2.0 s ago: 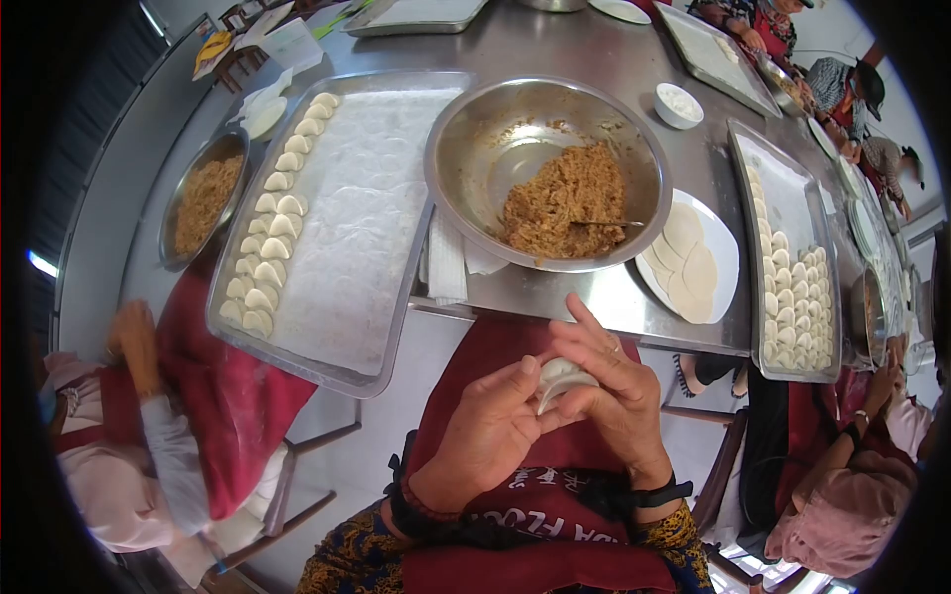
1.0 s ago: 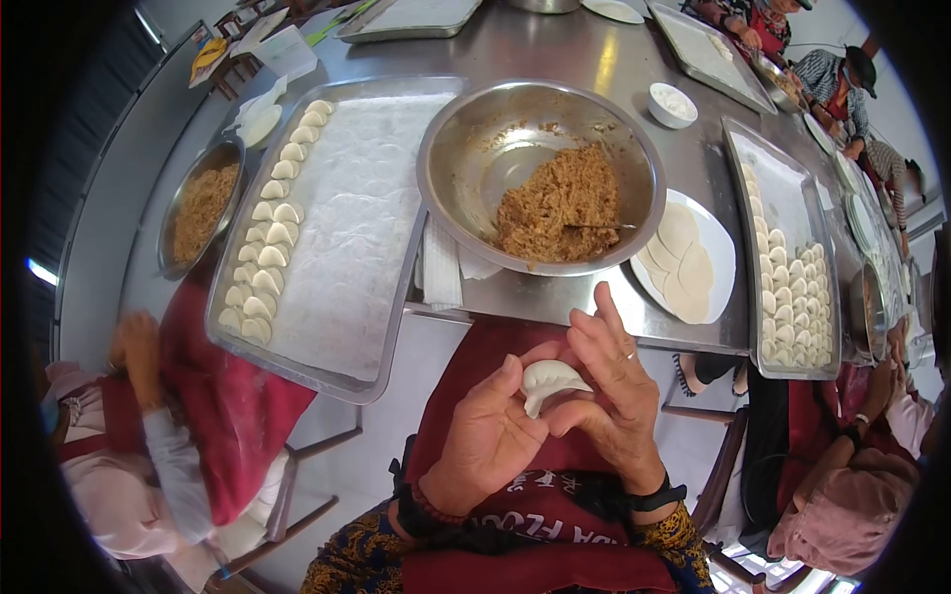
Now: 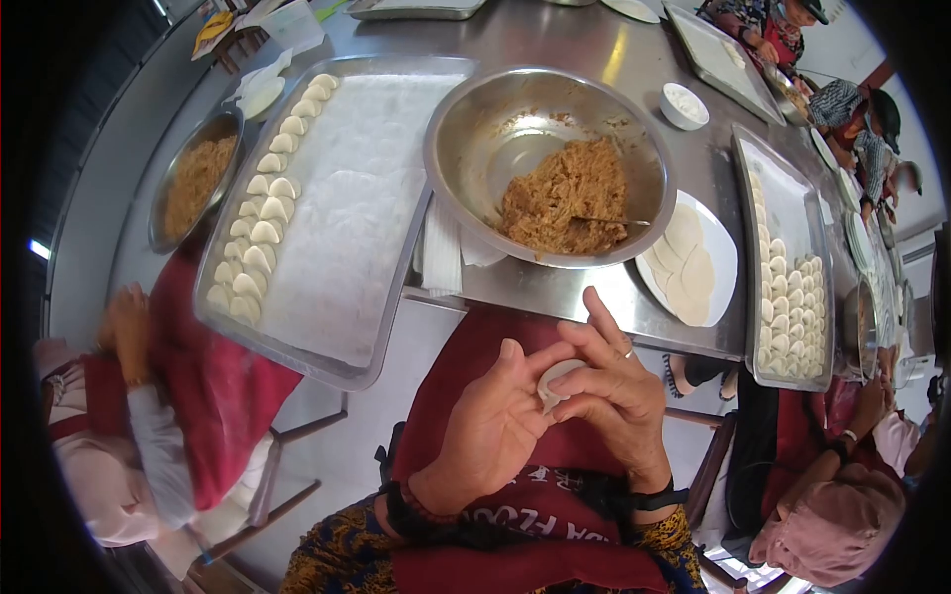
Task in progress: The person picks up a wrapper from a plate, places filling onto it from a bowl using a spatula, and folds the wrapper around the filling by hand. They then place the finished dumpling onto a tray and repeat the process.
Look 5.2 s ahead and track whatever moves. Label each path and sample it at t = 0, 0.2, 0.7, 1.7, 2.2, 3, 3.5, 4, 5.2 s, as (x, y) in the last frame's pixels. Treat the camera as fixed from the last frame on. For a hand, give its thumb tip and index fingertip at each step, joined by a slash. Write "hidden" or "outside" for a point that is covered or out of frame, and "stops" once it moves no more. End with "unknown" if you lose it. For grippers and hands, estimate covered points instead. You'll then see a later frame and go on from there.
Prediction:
pleated white dumpling: (559, 385) (557, 383) (601, 365) (683, 328) (794, 222) (774, 227) stops
round dough wrapper / dumpling: (697, 276) (697, 276) (697, 276) (697, 276) (697, 276) (697, 276) (697, 276) (693, 275) (652, 320)
left hand: (503, 338)/(579, 341) (500, 338)/(575, 345) (507, 341)/(576, 364) (594, 275)/(651, 323) (560, 296)/(586, 320) (562, 295)/(594, 324) (569, 301)/(602, 329) (574, 333)/(602, 355) (582, 330)/(612, 358)
right hand: (557, 408)/(558, 380) (550, 416)/(545, 391) (548, 424)/(546, 414) (694, 334)/(685, 326) (798, 216)/(794, 214) (774, 225)/(769, 219) (771, 256)/(767, 244) (688, 268)/(706, 255) (697, 321)/(683, 317)

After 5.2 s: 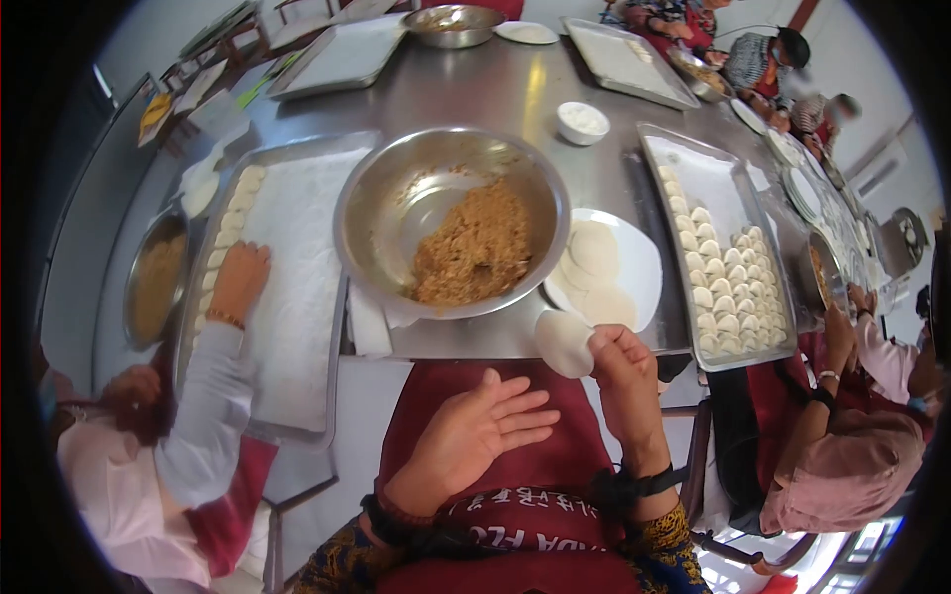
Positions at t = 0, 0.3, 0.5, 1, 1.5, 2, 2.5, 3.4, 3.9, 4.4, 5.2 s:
round dough wrapper / dumpling: (565, 343) (483, 398) (461, 396) (430, 394) (433, 387) (440, 378) (439, 369) (421, 360) (402, 365) (399, 375) (399, 374)
flat metal spatula: (483, 273) (483, 273) (483, 273) (481, 268) (525, 195) (517, 235) (521, 260) (511, 280) (433, 374) (432, 396) (466, 375)
left hand: (488, 369)/(532, 386) (465, 378)/(495, 372) (450, 383)/(473, 367) (420, 383)/(438, 369) (413, 372)/(437, 363) (413, 357)/(444, 351) (410, 348)/(441, 339) (366, 334)/(425, 324) (343, 341)/(402, 323) (336, 351)/(400, 339) (337, 352)/(397, 338)
right hand: (603, 335)/(590, 335) (531, 387)/(520, 375) (538, 368)/(530, 354) (487, 262)/(494, 249) (561, 193)/(553, 193) (556, 214)/(544, 227) (564, 226)/(545, 244) (587, 249)/(548, 261) (488, 444)/(486, 405) (495, 476)/(493, 435) (515, 432)/(521, 397)

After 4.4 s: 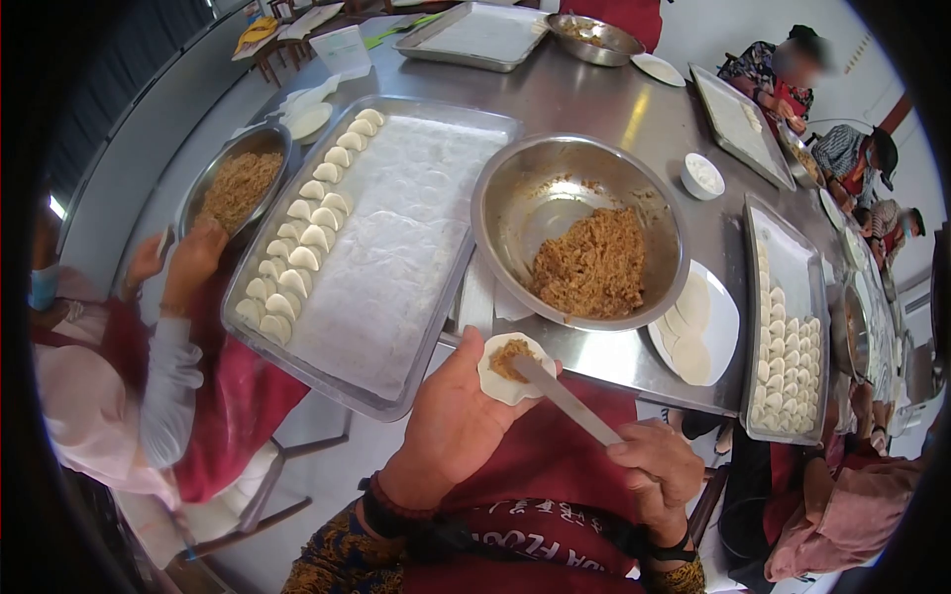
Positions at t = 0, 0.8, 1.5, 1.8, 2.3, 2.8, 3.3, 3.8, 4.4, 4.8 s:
round dough wrapper / dumpling: (514, 368) (509, 366) (537, 382) (546, 395) (554, 398) (549, 410) (550, 400) (555, 403) (550, 409) (554, 413)
flat metal spatula: (565, 399) (600, 387) (604, 313) stops
left hand: (463, 328)/(528, 334) (456, 328)/(520, 332) (483, 336)/(555, 354) (491, 348)/(557, 361) (559, 407)/(570, 370) (572, 429)/(570, 382) (554, 422)/(556, 372) (557, 419)/(562, 372) (562, 418)/(568, 378) (568, 420)/(565, 366)
right hand: (612, 486)/(612, 448) (638, 449)/(641, 418) (626, 378)/(636, 361) (581, 420)/(592, 407) (575, 416)/(584, 406) (569, 408)/(575, 391) (580, 408)/(572, 372) (583, 407)/(575, 377) (579, 408)/(580, 391) (576, 413)/(568, 391)

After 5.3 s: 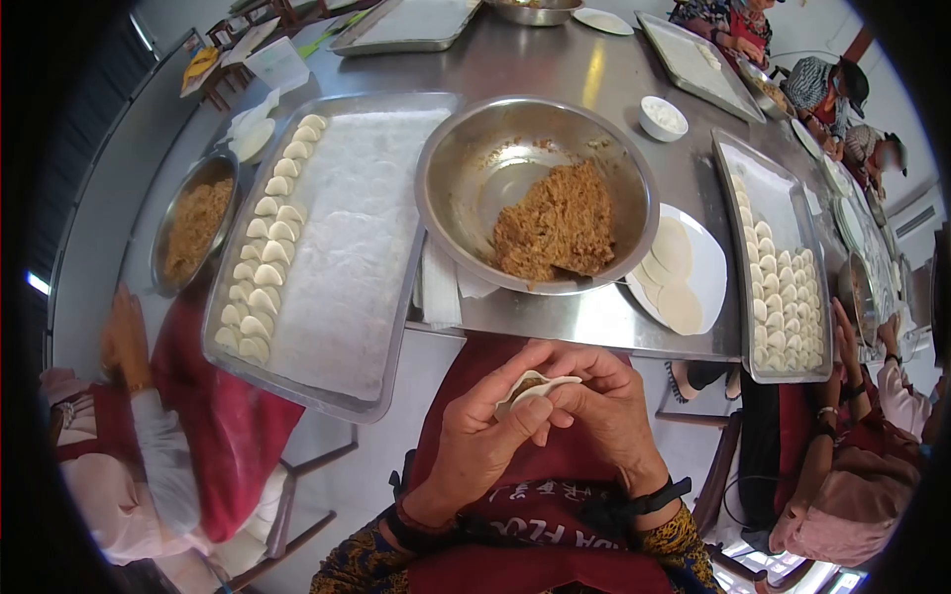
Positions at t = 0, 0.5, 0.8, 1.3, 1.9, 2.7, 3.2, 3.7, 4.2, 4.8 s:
round dough wrapper / dumpling: (533, 391) (537, 406) (532, 420) (518, 422) (518, 404) (526, 414) (531, 398) (539, 404) (542, 394) (546, 390)
left hand: (544, 402)/(543, 345) (556, 417)/(557, 362) (511, 384)/(558, 376) (496, 364)/(556, 385) (480, 353)/(552, 371) (506, 353)/(557, 368) (501, 358)/(554, 366) (530, 368)/(570, 373) (511, 355)/(568, 365) (520, 357)/(568, 366)
right hand: (557, 394)/(550, 375) (554, 408)/(541, 390) (553, 404)/(549, 397) (541, 423)/(537, 404) (538, 409)/(537, 391) (533, 417)/(529, 391) (538, 407)/(541, 386) (543, 402)/(542, 390) (550, 400)/(554, 380) (548, 396)/(551, 385)

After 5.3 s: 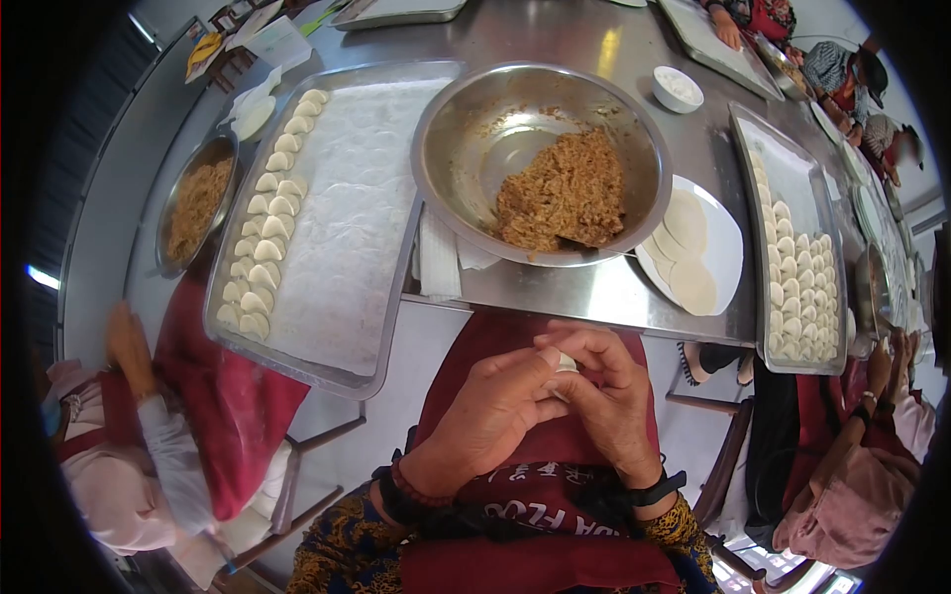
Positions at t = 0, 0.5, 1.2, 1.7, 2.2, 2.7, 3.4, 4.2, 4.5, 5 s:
left hand: (546, 353)/(574, 354) (520, 333)/(571, 344) (534, 342)/(575, 349) (514, 325)/(570, 336) (507, 326)/(569, 338) (501, 334)/(563, 345) (517, 333)/(578, 345) (529, 320)/(598, 332) (544, 335)/(597, 344) (555, 357)/(595, 345)
right hand: (548, 381)/(557, 337) (560, 371)/(562, 354) (559, 370)/(559, 364) (550, 380)/(544, 351) (553, 383)/(545, 371) (551, 388)/(546, 370) (553, 391)/(545, 374) (593, 369)/(582, 358) (590, 379)/(584, 363) (583, 387)/(580, 368)

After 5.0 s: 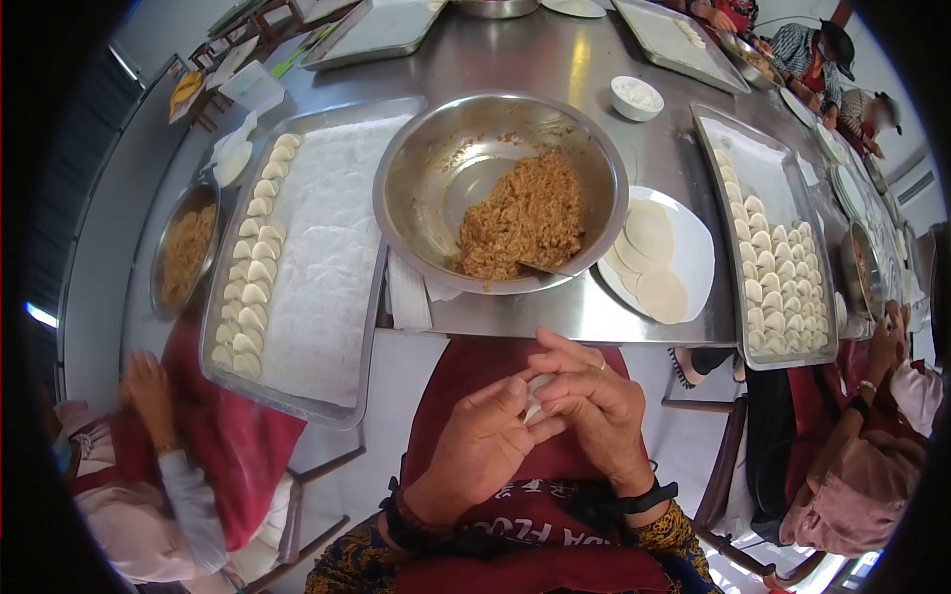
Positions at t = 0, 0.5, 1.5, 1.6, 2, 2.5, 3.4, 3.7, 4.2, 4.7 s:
round dough wrapper / dumpling: (536, 398) (540, 397) (537, 391) (531, 390) (533, 385) (531, 385) (523, 397) (533, 393) (706, 292) (765, 182)
left hand: (513, 381)/(554, 366) (509, 384)/(556, 361) (481, 374)/(531, 349) (481, 372)/(529, 347) (480, 366)/(531, 345) (485, 358)/(547, 345) (476, 358)/(541, 363) (481, 355)/(548, 365) (476, 337)/(531, 356) (472, 332)/(506, 345)
right hand: (543, 407)/(539, 389) (540, 416)/(537, 387) (534, 407)/(544, 368) (535, 401)/(545, 368) (540, 393)/(551, 363) (537, 397)/(535, 382) (526, 415)/(520, 401) (536, 406)/(530, 403) (710, 273)/(697, 267) (765, 169)/(760, 170)

